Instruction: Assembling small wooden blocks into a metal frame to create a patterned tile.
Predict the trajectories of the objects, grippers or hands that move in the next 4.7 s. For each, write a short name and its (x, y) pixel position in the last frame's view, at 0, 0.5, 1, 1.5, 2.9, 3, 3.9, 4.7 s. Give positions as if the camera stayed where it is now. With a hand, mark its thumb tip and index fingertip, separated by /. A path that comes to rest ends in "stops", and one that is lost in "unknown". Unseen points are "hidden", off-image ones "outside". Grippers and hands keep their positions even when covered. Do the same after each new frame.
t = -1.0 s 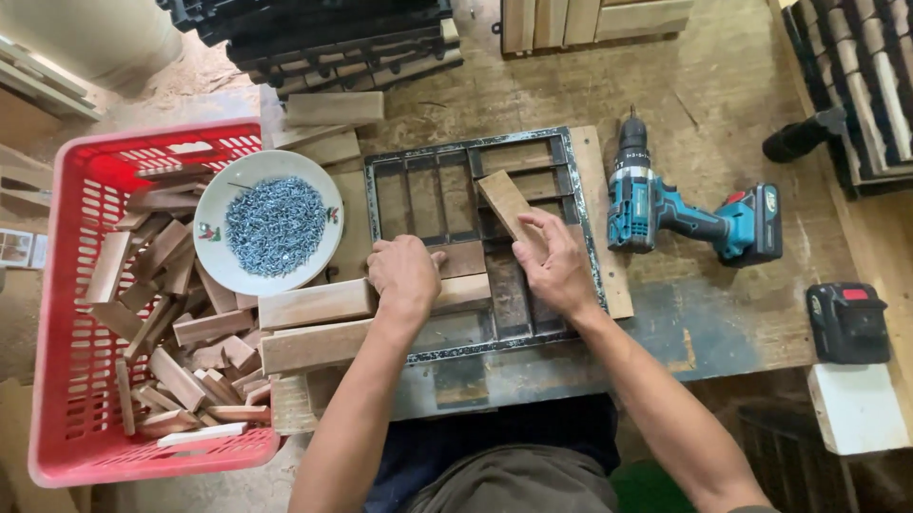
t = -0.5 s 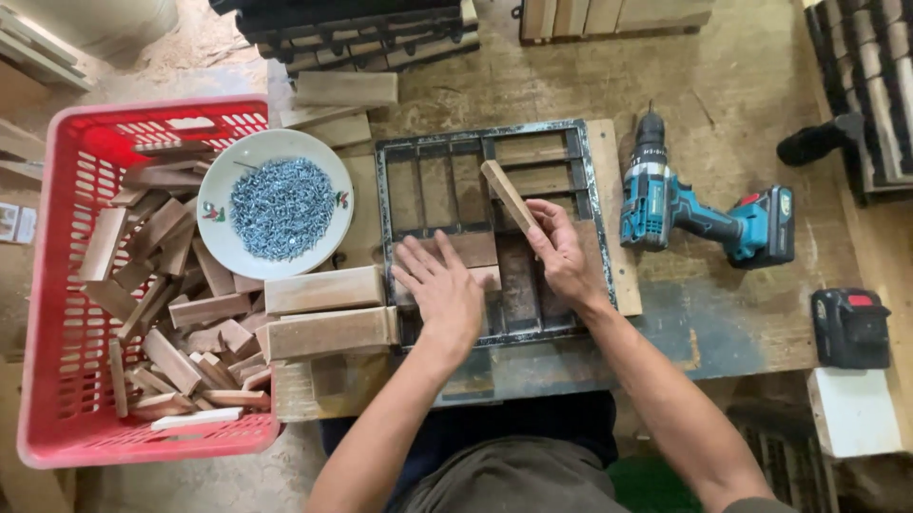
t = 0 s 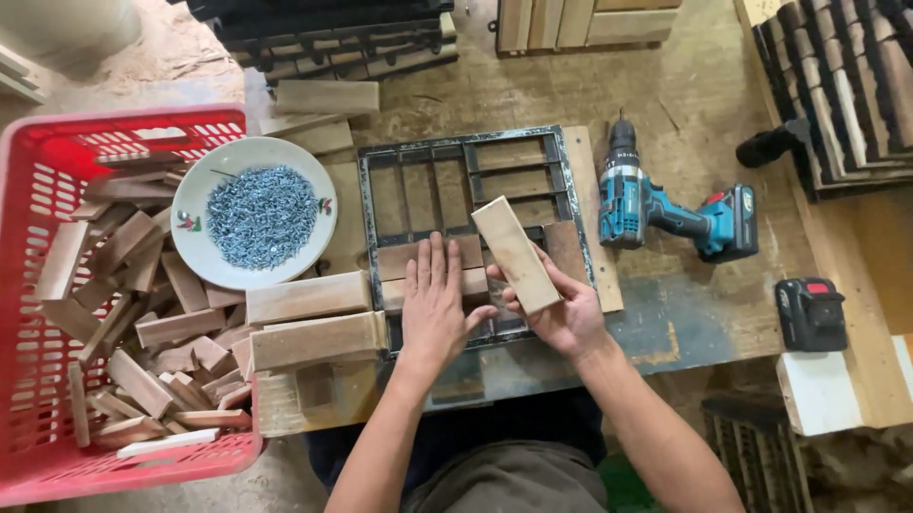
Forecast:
light tan wooden block: (515, 255) (528, 262) (504, 273) (505, 283) stops
brown wooden block: (315, 341) (315, 341) (315, 341) (315, 341) (315, 341) (322, 343) (550, 309) (570, 253)
left hand: (500, 308)/(454, 243) (464, 268)/(445, 224) (470, 274)/(453, 234) (471, 277)/(452, 234) (437, 371)/(374, 296) (366, 380)/(310, 310) (523, 264)/(522, 219) (490, 243)/(449, 207)
right hand: (547, 266)/(523, 239) (523, 306)/(536, 260) (486, 321)/(500, 284) (468, 266)/(484, 211) (401, 280)/(392, 254) (367, 313)/(361, 286) (576, 285)/(530, 274) (587, 278)/(583, 238)

